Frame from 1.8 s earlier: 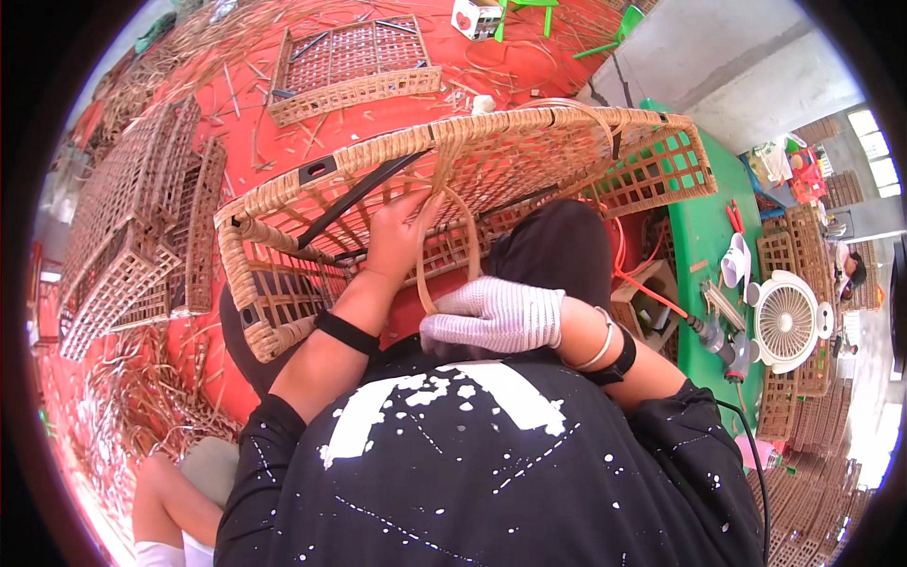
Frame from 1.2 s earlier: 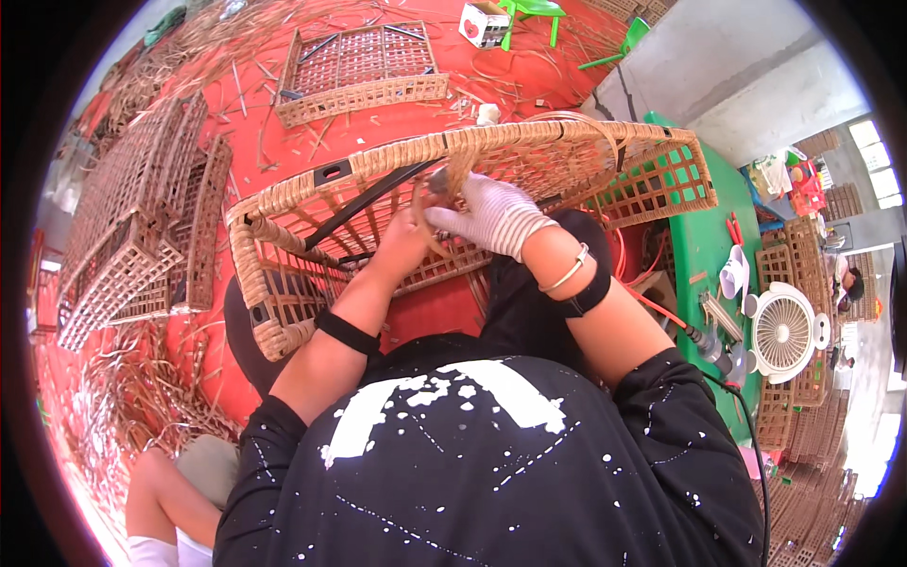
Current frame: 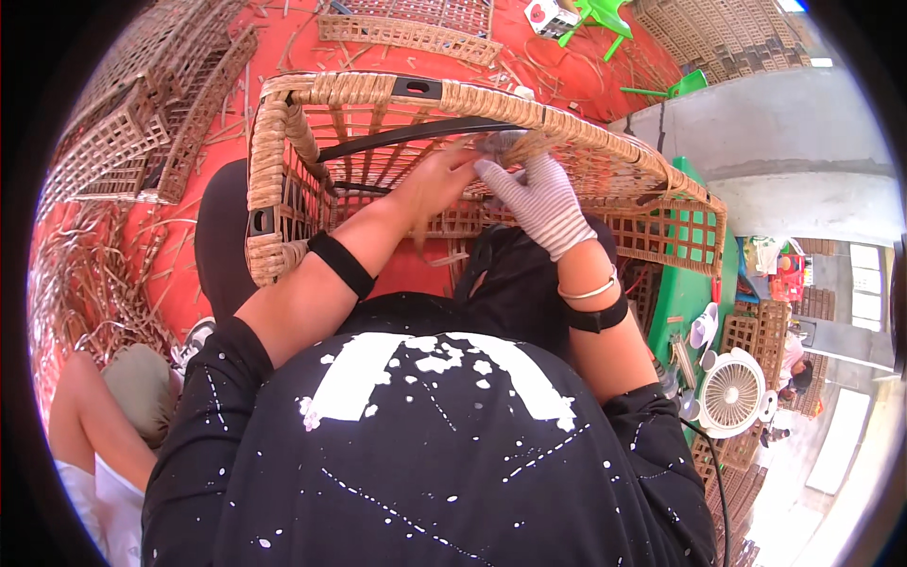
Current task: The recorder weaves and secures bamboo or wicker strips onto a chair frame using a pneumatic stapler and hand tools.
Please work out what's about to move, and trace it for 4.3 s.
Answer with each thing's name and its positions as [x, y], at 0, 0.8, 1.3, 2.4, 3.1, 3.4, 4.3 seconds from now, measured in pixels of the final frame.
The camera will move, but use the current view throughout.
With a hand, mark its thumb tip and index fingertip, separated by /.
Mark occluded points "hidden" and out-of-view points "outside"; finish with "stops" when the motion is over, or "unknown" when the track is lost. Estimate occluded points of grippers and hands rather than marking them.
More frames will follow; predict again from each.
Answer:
woven wicker chair frame: [489, 163] [498, 167] [504, 163] [496, 171] [509, 172] [505, 173] [499, 181]
tan wicker weaving strips: [432, 191] [491, 234] [475, 215] [527, 221] [470, 231] [415, 209] [521, 212]
left hand: [484, 166]/[497, 161] [498, 182]/[496, 158] [491, 164]/[489, 159] [498, 187]/[502, 159] [503, 180]/[498, 161] [500, 168]/[505, 167] [513, 198]/[514, 177]
right hand: [489, 163]/[496, 148] [480, 293]/[467, 306] [536, 165]/[526, 159] [523, 272]/[531, 282] [485, 289]/[492, 290] [543, 180]/[535, 163] [534, 215]/[533, 241]

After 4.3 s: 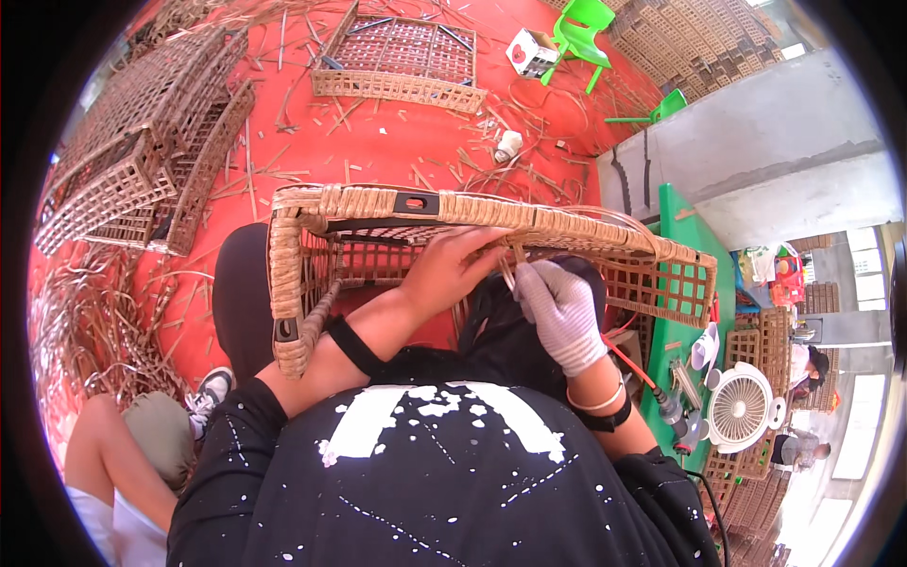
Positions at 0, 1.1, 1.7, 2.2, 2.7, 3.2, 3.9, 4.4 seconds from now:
woven wicker chair frame: [489, 238] [499, 238] [499, 222] [498, 224] [494, 229] [494, 238] [493, 241] [500, 235]
tan wicker weaving strips: [510, 266] [483, 284] [424, 284] [422, 278] [404, 288] [511, 258] [465, 296] [421, 292]
left hand: [502, 253]/[503, 232] [498, 244]/[492, 232] [491, 242]/[489, 217] [488, 257]/[493, 216] [498, 248]/[502, 229] [497, 256]/[498, 235] [501, 252]/[503, 240] [495, 233]/[510, 225]
right hand: [522, 269]/[523, 292] [527, 255]/[528, 248] [499, 219]/[506, 231] [510, 225]/[513, 228] [519, 249]/[524, 249] [515, 270]/[521, 284] [507, 286]/[507, 278] [512, 239]/[509, 243]

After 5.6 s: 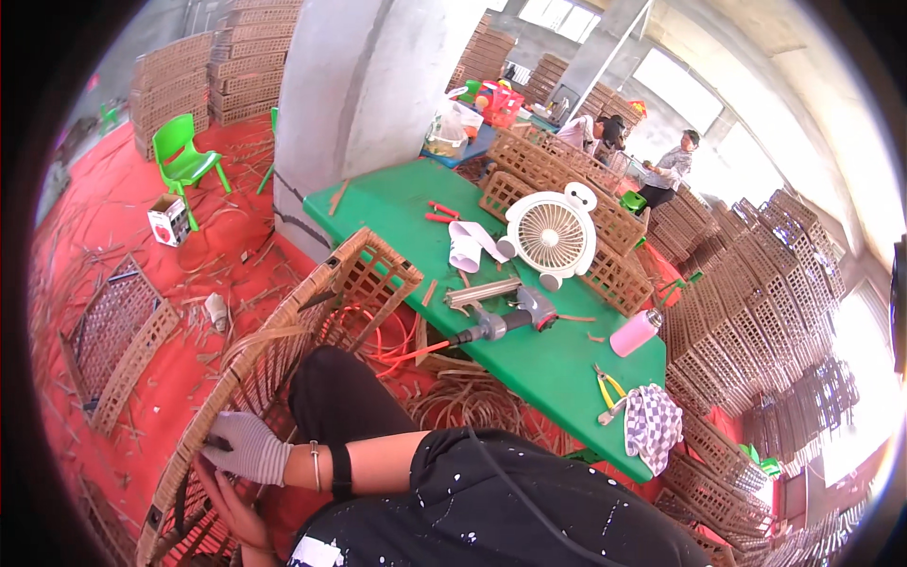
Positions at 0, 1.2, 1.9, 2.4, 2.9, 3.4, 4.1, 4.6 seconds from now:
woven wicker chair frame: [252, 386] [236, 425] [230, 426] [239, 435] [220, 460] [214, 464] [214, 448] [225, 445]
tan wicker weaving strips: hidden [233, 459] [224, 465] [233, 477] [250, 510] [265, 507] [249, 507] [235, 510]
left hand: [215, 475]/[196, 452] [217, 466]/[215, 450] [230, 461]/[216, 447] [238, 458]/[223, 446] [226, 449]/[221, 439] [222, 448]/[222, 436] [252, 467]/[213, 444] [238, 456]/[223, 431]
right hand: [207, 450]/[207, 435] [237, 445]/[239, 434] [229, 460]/[239, 458] [244, 511]/[264, 506] [247, 494]/[254, 489] [227, 435]/[223, 427] [226, 433]/[226, 426] [236, 433]/[239, 424]

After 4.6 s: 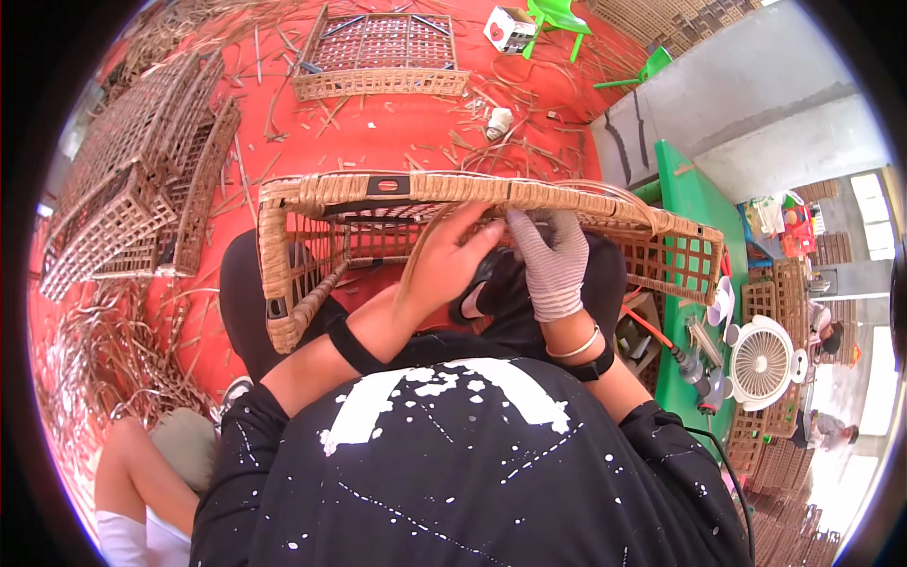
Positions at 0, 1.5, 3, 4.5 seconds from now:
woven wicker chair frame: [489, 210] [579, 219] [557, 209] [557, 229]
tan wicker weaving strips: [418, 255] [545, 271] [508, 219] [528, 280]
left hand: [494, 230]/[499, 201] [473, 311]/[530, 252] [497, 208]/[503, 168] [525, 303]/[542, 280]
right hand: [515, 216]/[522, 213] [540, 323]/[539, 355] [531, 249]/[532, 257] [557, 323]/[550, 338]

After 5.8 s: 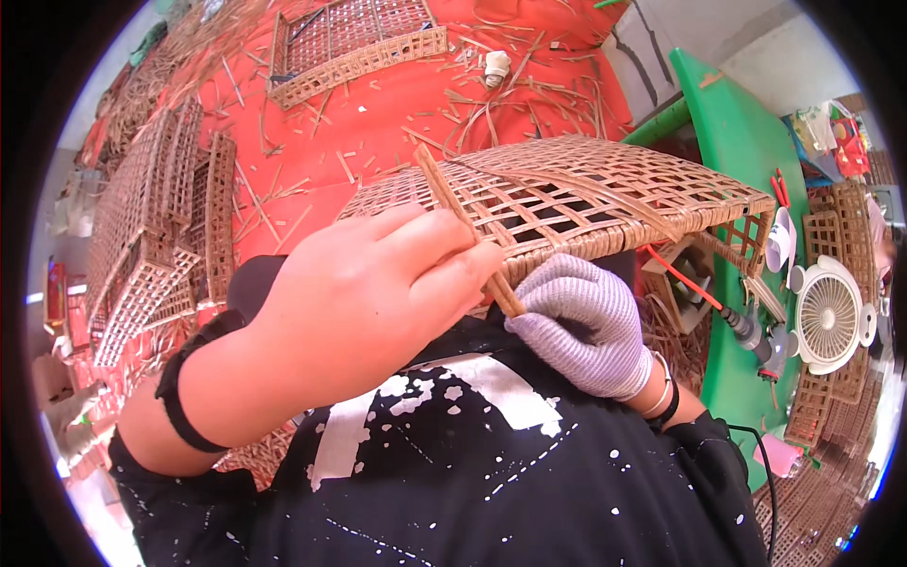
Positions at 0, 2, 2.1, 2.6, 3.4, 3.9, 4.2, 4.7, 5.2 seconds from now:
woven wicker chair frame: [524, 198] [577, 207] [580, 206] [592, 203] [594, 202] [588, 202] [590, 203] [589, 202] [581, 201]
tan wicker weaving strips: [468, 227] [481, 334] [478, 319] [484, 317] [473, 309] [461, 326] [466, 311] [461, 326] [464, 304]
left hand: [456, 300]/[489, 255] [459, 307]/[490, 280] [460, 298]/[491, 274] [474, 293]/[501, 269] [458, 279]/[492, 257] [456, 292]/[474, 275] [455, 274]/[473, 259] [456, 287]/[466, 278] [442, 272]/[459, 256]
right hand: [517, 326]/[522, 314] [511, 374]/[510, 366] [513, 368]/[516, 368] [513, 367]/[526, 367] [514, 367]/[519, 365] [512, 369]/[514, 368] [511, 367]/[514, 366] [509, 371]/[514, 366] [503, 355]/[509, 361]

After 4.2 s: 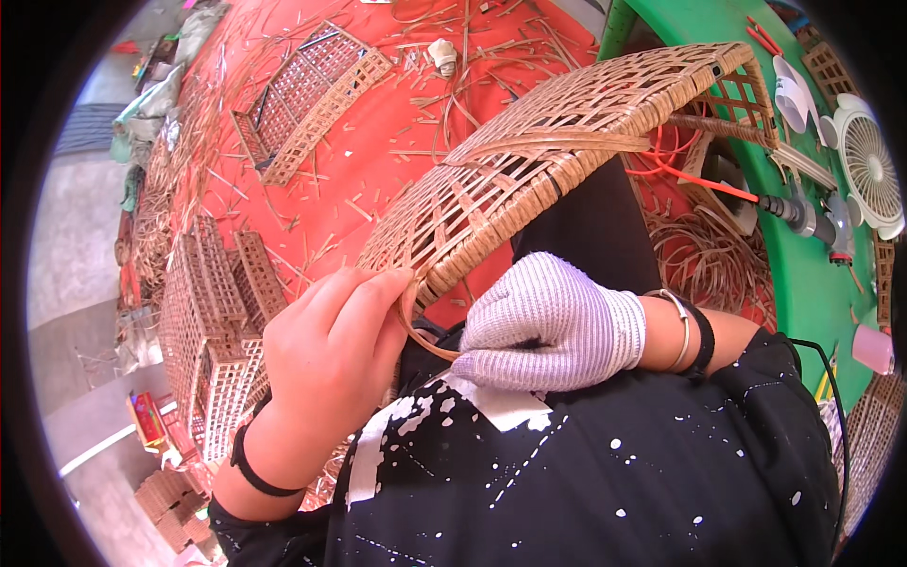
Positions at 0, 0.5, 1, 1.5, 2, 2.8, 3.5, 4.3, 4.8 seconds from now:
woven wicker chair frame: [506, 163] [508, 162] [505, 164] [473, 177] [400, 254] [427, 224] [468, 178] [419, 228] [423, 234]
tan wicker weaving strips: [414, 335] [415, 349] [417, 325] [440, 310] [447, 282] [437, 254] [401, 281] [435, 269] [466, 266]
left hand: [402, 301]/[400, 285] [409, 311]/[403, 304] [396, 301]/[400, 282] [416, 312]/[427, 280] [469, 352]/[452, 305] [445, 294]/[441, 279] [422, 324]/[417, 311] [379, 271]/[391, 249] [420, 264]/[437, 251]
right hand: [470, 376]/[493, 367] [471, 379]/[493, 367] [465, 364]/[485, 364] [459, 347]/[478, 361] [450, 287]/[456, 337] [525, 218]/[512, 180] [473, 283]/[464, 242] [468, 281]/[466, 237] [478, 284]/[469, 238]

